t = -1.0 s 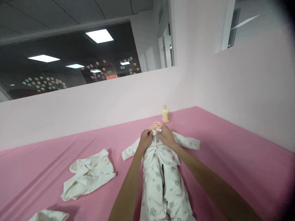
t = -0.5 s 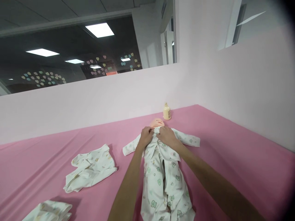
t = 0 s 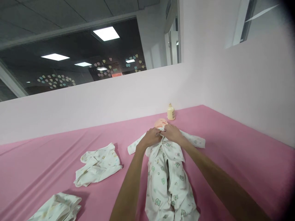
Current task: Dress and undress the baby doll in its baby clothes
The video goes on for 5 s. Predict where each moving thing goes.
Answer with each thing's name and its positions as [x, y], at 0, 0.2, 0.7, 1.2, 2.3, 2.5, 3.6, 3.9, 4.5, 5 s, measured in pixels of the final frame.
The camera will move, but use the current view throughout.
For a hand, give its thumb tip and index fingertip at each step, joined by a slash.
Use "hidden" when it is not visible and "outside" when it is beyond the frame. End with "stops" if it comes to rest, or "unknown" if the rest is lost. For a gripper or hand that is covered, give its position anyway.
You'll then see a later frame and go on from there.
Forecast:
white baby shirt with green print: [166, 147] [166, 147] [165, 145] [166, 142] [165, 139] [166, 142] [178, 138] [180, 139] [174, 136] [143, 148]
left hand: [160, 136]/[161, 139] [159, 134]/[160, 137] [155, 132]/[157, 133] [155, 140]/[158, 137] [158, 144]/[159, 146] [160, 145]/[160, 145] [131, 139]/[129, 141] [146, 139]/[142, 135] [143, 134]/[141, 137] [138, 141]/[132, 146]

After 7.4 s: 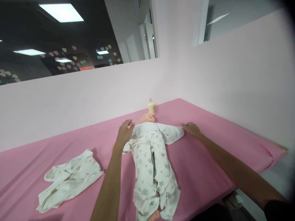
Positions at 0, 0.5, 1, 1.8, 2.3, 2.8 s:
white baby shirt with green print: [167, 133] [168, 132] [172, 132] [177, 135] [179, 133] [178, 132]
left hand: [133, 123]/[133, 121] [163, 130]/[160, 126] [160, 132]/[159, 126] [172, 129]/[173, 131] [174, 130]/[175, 130] [174, 127]/[171, 125]
right hand: [182, 124]/[186, 129] [182, 126]/[180, 127] [199, 120]/[197, 120] [180, 125]/[182, 130] [187, 126]/[190, 128] [190, 126]/[194, 126]

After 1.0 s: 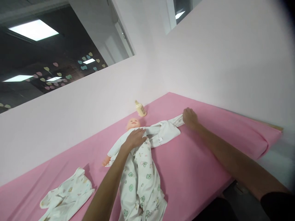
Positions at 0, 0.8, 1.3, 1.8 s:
left hand: [146, 137]/[146, 130] [161, 130]/[163, 131] [161, 132]/[163, 130] [157, 130]/[156, 127]
right hand: [188, 114]/[186, 114] [167, 124]/[171, 128] [175, 123]/[179, 125] [178, 122]/[182, 122]

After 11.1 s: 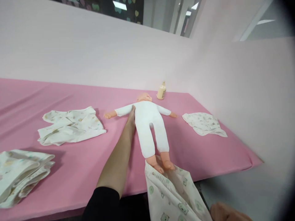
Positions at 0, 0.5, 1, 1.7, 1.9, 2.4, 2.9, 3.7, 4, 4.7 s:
white baby pants with green print: hidden hidden [237, 195] [165, 167] [164, 168] [163, 163] [168, 163] [185, 119] [198, 135] [190, 140]

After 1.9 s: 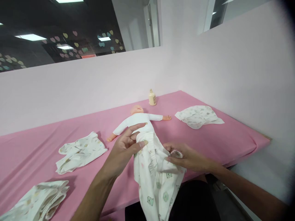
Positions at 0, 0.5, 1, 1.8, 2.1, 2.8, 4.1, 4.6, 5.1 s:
white baby pants with green print: [157, 172] [155, 167] [160, 166] [161, 123] [168, 135] [177, 139] [181, 105] stops
left hand: [145, 142]/[144, 127] [144, 154]/[155, 142] [146, 157]/[141, 150] [118, 86]/[114, 96] [162, 77]/[154, 90] [176, 135]/[171, 127] [121, 138]/[122, 137] [83, 150]/[70, 153] [62, 148]/[63, 151]
right hand: [169, 158]/[164, 157] [180, 132]/[177, 130] [185, 133]/[177, 138] [191, 85]/[205, 91] [160, 111]/[169, 104] [189, 96]/[193, 95] [182, 103]/[189, 102] unknown

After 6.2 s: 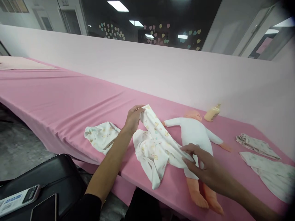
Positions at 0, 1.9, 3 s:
white baby shirt with yellow print: [156, 147] [190, 173] [217, 191]
left hand: [145, 109]/[145, 106] outside [194, 164]/[193, 162]
right hand: [187, 156]/[182, 150] [214, 216]/[203, 211] [224, 197]/[225, 204]

